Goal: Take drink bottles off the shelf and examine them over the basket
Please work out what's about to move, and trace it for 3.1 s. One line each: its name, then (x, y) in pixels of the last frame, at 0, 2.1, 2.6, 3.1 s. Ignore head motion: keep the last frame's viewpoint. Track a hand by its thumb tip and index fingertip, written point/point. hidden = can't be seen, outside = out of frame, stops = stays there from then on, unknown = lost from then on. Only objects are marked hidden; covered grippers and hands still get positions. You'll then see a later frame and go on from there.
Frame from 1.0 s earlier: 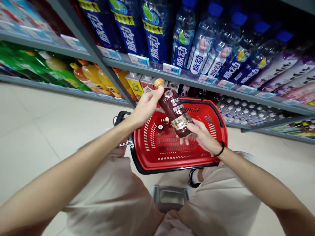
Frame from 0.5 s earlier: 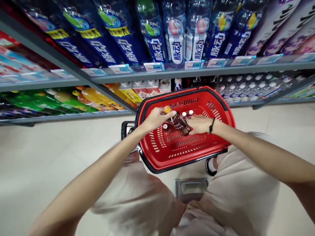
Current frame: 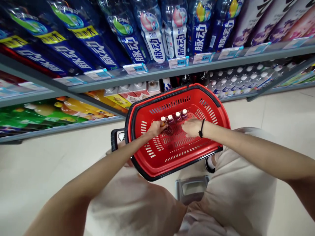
left hand: (168, 125)/(163, 128) (137, 104)/(131, 106) (138, 116)/(135, 108) (134, 112)/(134, 104)
right hand: (187, 136)/(186, 131) (187, 140)/(190, 138) (187, 138)/(191, 139) (82, 0)/(115, 9)

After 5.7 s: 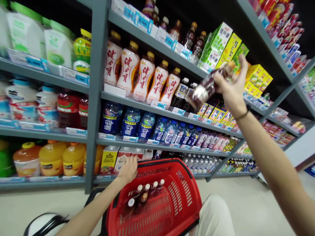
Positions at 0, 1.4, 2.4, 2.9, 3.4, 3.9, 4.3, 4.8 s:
dark drink bottle with orange cap: (211, 85) (171, 177) (176, 195) (175, 198) (170, 183) (162, 174) (159, 174) (157, 177)
left hand: (138, 168)/(137, 157) (180, 176)/(175, 164) (185, 199)/(181, 178) (184, 201)/(179, 180) (179, 180)/(175, 170) (164, 159)/(164, 160) (164, 159)/(162, 159) (160, 159)/(161, 161)
right hand: (216, 76)/(242, 55) (170, 182)/(164, 188) (174, 208)/(176, 230) (175, 213)/(176, 234) (164, 186)/(161, 205) (171, 180)/(163, 187) (166, 187)/(161, 184) (166, 188)/(159, 195)

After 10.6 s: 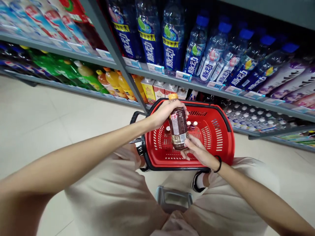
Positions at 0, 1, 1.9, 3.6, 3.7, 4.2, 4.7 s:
dark drink bottle with orange cap: (178, 123) (180, 121) (179, 121) (190, 114) (189, 115) (187, 108) (196, 117)
right hand: (184, 141)/(179, 141) (186, 140)/(181, 140) (184, 141)/(181, 140) (190, 133)/(204, 120) (190, 133)/(204, 121) (202, 122)/(191, 126) (203, 120)/(193, 135)

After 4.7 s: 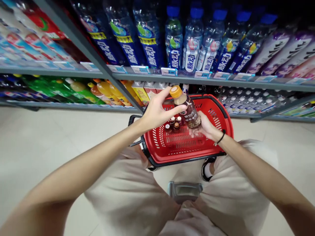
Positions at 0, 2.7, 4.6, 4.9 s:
dark drink bottle with orange cap: (187, 108) (182, 124) stops
right hand: (196, 111)/(188, 127) (195, 137)/(198, 135) unknown

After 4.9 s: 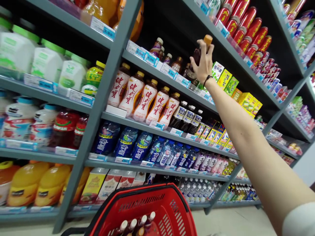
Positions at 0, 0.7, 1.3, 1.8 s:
dark drink bottle with orange cap: (200, 54) (176, 208) (172, 205) (168, 199)
right hand: (192, 58)/(196, 42) (171, 204)/(181, 178) (167, 213)/(175, 179) (166, 215)/(161, 208)

